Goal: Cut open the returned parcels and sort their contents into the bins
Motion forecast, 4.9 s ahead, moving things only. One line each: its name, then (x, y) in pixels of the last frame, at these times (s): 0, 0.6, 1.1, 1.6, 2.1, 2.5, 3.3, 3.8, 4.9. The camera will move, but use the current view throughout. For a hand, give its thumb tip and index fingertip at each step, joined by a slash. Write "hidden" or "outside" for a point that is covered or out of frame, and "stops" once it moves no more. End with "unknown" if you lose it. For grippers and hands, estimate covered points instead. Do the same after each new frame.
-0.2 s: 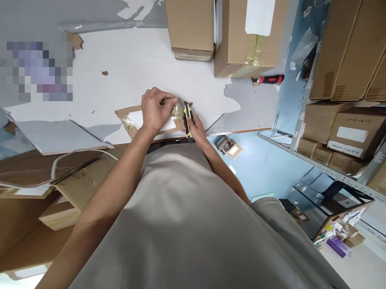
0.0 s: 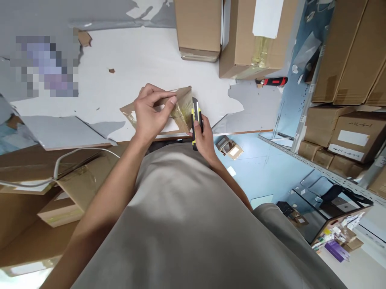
small taped cardboard parcel: (162, 113) (169, 111) (168, 111) (139, 124) (136, 124) (139, 124) stops
yellow and black utility knife: (197, 123) (180, 129) (177, 128) (182, 132) (178, 126) (178, 125) (176, 129) (175, 126) (184, 134)
left hand: (177, 98)/(174, 98) (156, 111)/(153, 104) (161, 108)/(156, 103) (171, 104)/(172, 101) (169, 103)/(165, 106) (170, 104)/(166, 104) (165, 104)/(165, 103) (165, 104)/(164, 103) (171, 104)/(164, 109)
right hand: (194, 120)/(193, 111) (184, 136)/(177, 120) (177, 137)/(175, 121) (176, 124)/(178, 121) (175, 129)/(175, 119) (174, 130)/(174, 118) (178, 134)/(177, 123) (179, 133)/(177, 122) (182, 136)/(180, 128)

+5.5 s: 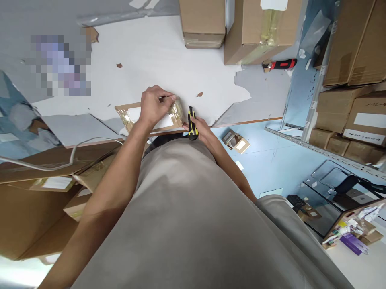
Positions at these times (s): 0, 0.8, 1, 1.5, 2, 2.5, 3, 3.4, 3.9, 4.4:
small taped cardboard parcel: (152, 116) (170, 107) (170, 112) (169, 111) (170, 112) (176, 114) stops
yellow and black utility knife: (192, 123) (205, 111) (203, 114) (198, 117) (194, 111) (202, 122) (202, 123) (202, 125) (200, 122) (202, 125)
left hand: (176, 95)/(173, 99) (156, 96)/(156, 93) (181, 110)/(181, 107) (191, 113)/(186, 106) (188, 114)/(192, 105) (189, 116)/(192, 104) stops
right hand: (190, 116)/(186, 117) (201, 109)/(199, 105) (200, 115)/(198, 110) (196, 122)/(197, 110) (197, 125)/(197, 108) (204, 134)/(205, 120) (203, 130)/(204, 117) (203, 132)/(202, 120) (200, 134)/(201, 118) (202, 136)/(203, 120)

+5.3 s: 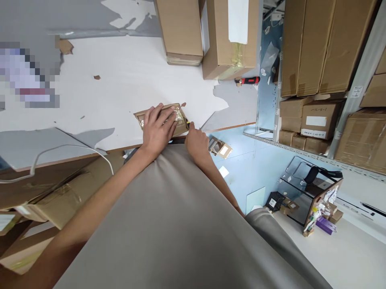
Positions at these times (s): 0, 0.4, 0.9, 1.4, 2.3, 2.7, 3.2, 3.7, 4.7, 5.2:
small taped cardboard parcel: (162, 121) (161, 123) (164, 122) (163, 122) (120, 125) (141, 119) (167, 116) (171, 112) (156, 119) (154, 120)
yellow and black utility knife: (189, 125) (203, 122) (180, 120) (185, 117) (163, 129) (182, 120) (197, 113) (192, 114) (180, 118) (177, 113)
left hand: (177, 122)/(179, 112) (150, 128)/(134, 103) (149, 136)/(147, 117) (159, 143)/(143, 103) (157, 140)/(136, 97) (159, 136)/(133, 101) (177, 135)/(147, 88) (178, 131)/(169, 93) (176, 133)/(172, 109) (176, 136)/(171, 110)
right hand: (192, 134)/(192, 125) (200, 125)/(197, 118) (182, 124)/(178, 110) (184, 121)/(185, 106) (172, 138)/(156, 125) (181, 123)/(176, 114) (195, 114)/(193, 113) unknown

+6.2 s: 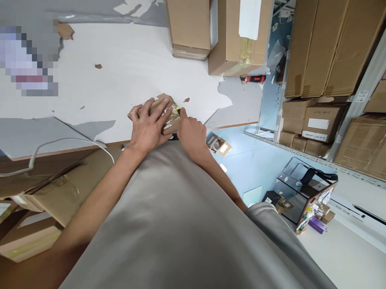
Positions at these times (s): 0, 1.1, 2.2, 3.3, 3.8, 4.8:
yellow and black utility knife: (179, 112) (184, 114) (151, 130) (192, 115) (180, 117) (182, 117)
left hand: (178, 136)/(176, 105) (179, 132)/(174, 104) (158, 140)/(133, 96) (181, 124)/(168, 93) (186, 127)/(172, 99) (188, 129)/(181, 105)
right hand: (185, 123)/(181, 107) (187, 121)/(185, 109) (156, 137)/(158, 125) (191, 117)/(188, 112) (184, 124)/(178, 113) (187, 124)/(186, 118)

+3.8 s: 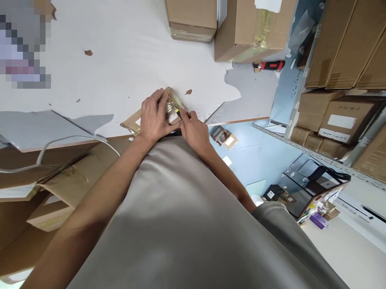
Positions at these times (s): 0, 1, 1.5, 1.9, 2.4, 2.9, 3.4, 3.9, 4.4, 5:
small taped cardboard parcel: (157, 115) (152, 116) (158, 118) (158, 117) (161, 119) (162, 120) (164, 120) (166, 121) (149, 102) (149, 111)
yellow and black utility knife: (180, 114) (168, 119) (178, 131) (180, 129) (182, 135) (136, 146) (123, 148) (189, 130) (197, 102) (194, 118)
left hand: (187, 125)/(172, 91) (188, 129)/(181, 99) (191, 131)/(189, 103) (190, 130)/(189, 102) (188, 134)/(186, 107) (151, 132)/(147, 123) (148, 129)/(146, 121) (149, 128)/(145, 120) (117, 108)/(113, 95) (127, 116)/(118, 97)
right hand: (184, 122)/(178, 109) (187, 122)/(187, 114) (190, 132)/(192, 122) (192, 130)/(192, 123) (195, 138)/(196, 135) (173, 134)/(166, 126) (161, 131)/(158, 127) (208, 125)/(202, 120) (203, 102)/(198, 92) (166, 112)/(163, 101)

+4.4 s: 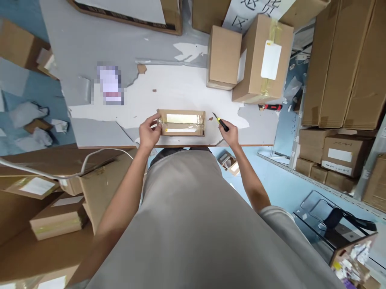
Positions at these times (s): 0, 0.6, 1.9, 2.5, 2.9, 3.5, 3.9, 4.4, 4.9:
small taped cardboard parcel: (182, 123) (183, 128) (188, 122) (191, 120) (190, 124) (186, 124) (184, 121) (188, 125) (183, 127)
white foam wrapping sheet: hidden hidden (189, 119) (183, 117) (183, 118) (201, 100) (200, 90) (199, 86) (199, 86)
pink product box: hidden hidden hidden hidden hidden (179, 121) (179, 121) (185, 120) (188, 126)
left hand: (161, 124)/(161, 116) (167, 130)/(166, 117) (177, 141)/(176, 138) (177, 126)/(172, 108) (176, 126)/(171, 107) (159, 120)/(158, 108) (160, 116)/(160, 107) (180, 135)/(183, 130) (185, 132)/(175, 122)
right hand: (222, 126)/(218, 119) (194, 130)/(193, 123) (205, 105)/(205, 99) (189, 123)/(193, 120) (188, 126)/(189, 122) (226, 115)/(225, 115) (220, 98)/(225, 91) (191, 132)/(199, 113) (189, 134)/(197, 110)

